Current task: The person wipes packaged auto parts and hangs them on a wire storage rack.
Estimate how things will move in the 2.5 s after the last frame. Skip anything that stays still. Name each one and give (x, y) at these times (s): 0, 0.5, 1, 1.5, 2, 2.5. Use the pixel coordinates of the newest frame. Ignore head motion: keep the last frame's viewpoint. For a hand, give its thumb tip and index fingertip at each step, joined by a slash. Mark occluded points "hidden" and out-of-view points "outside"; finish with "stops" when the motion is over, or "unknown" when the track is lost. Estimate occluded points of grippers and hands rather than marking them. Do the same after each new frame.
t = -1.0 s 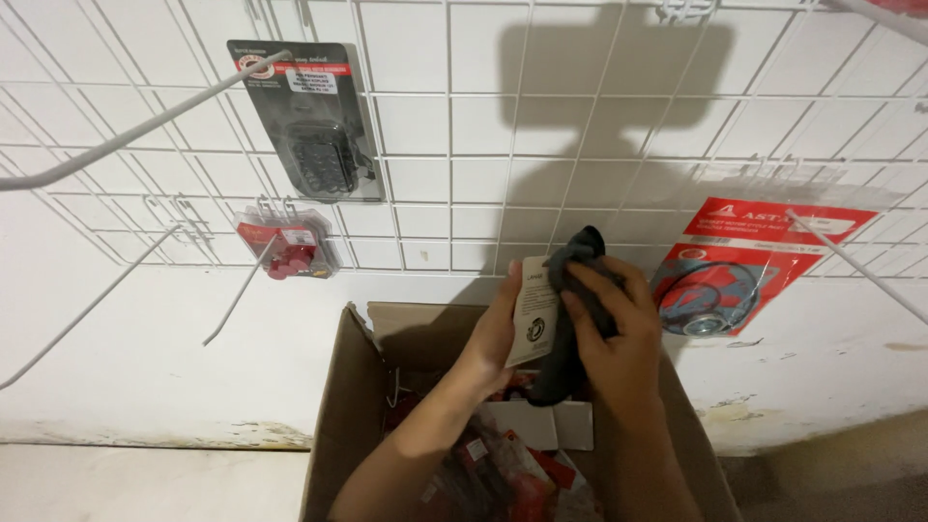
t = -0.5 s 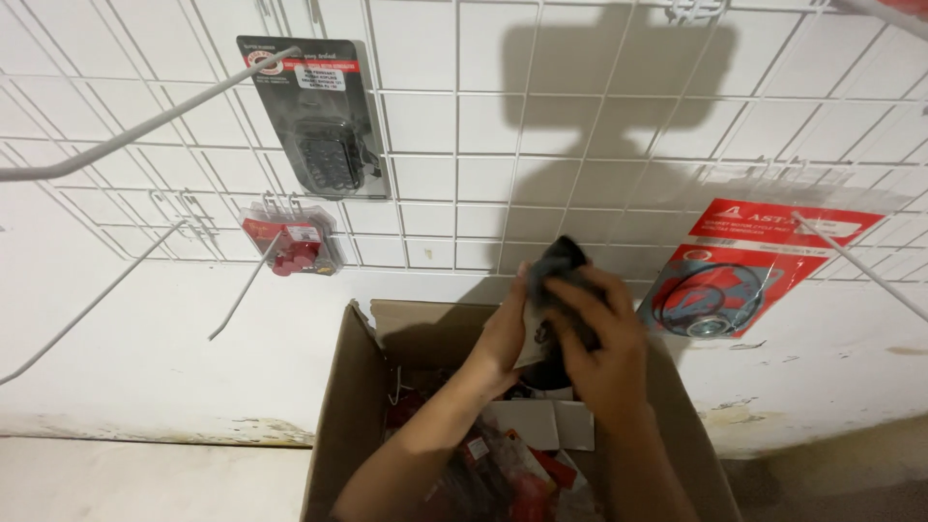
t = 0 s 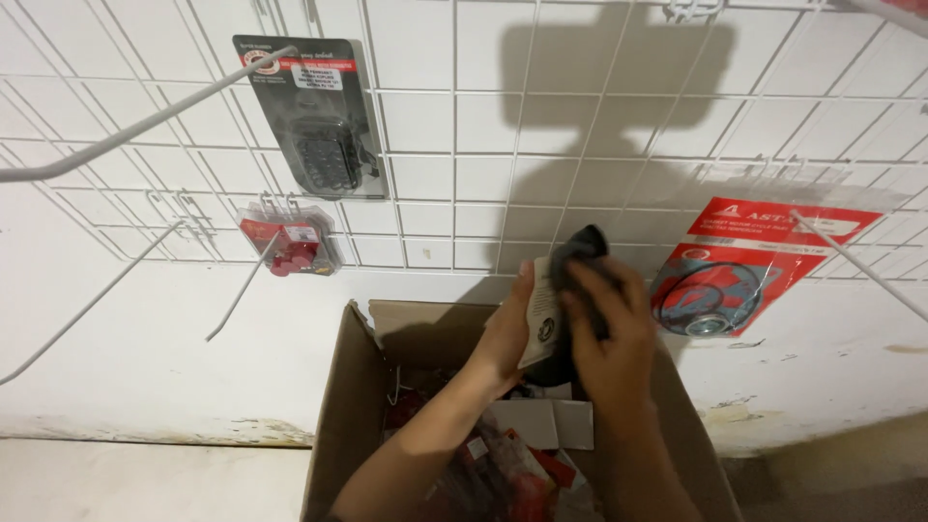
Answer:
small white and yellow auto part package: (541, 313) (531, 315) (527, 309) (528, 294) (528, 287) (532, 295)
dark gray wiping cloth: (577, 302) (559, 311) (548, 331) (546, 342) (590, 331) (575, 300)
left hand: (521, 264)/(565, 275) (512, 264)/(572, 260) (509, 263)/(561, 263) (512, 264)/(531, 236) (518, 276)/(531, 264) (487, 268)/(554, 268)
right hand: (567, 299)/(576, 270) (555, 304)/(561, 273) (546, 321)/(552, 291) (524, 341)/(555, 291) (582, 303)/(615, 268) (582, 318)/(566, 282)

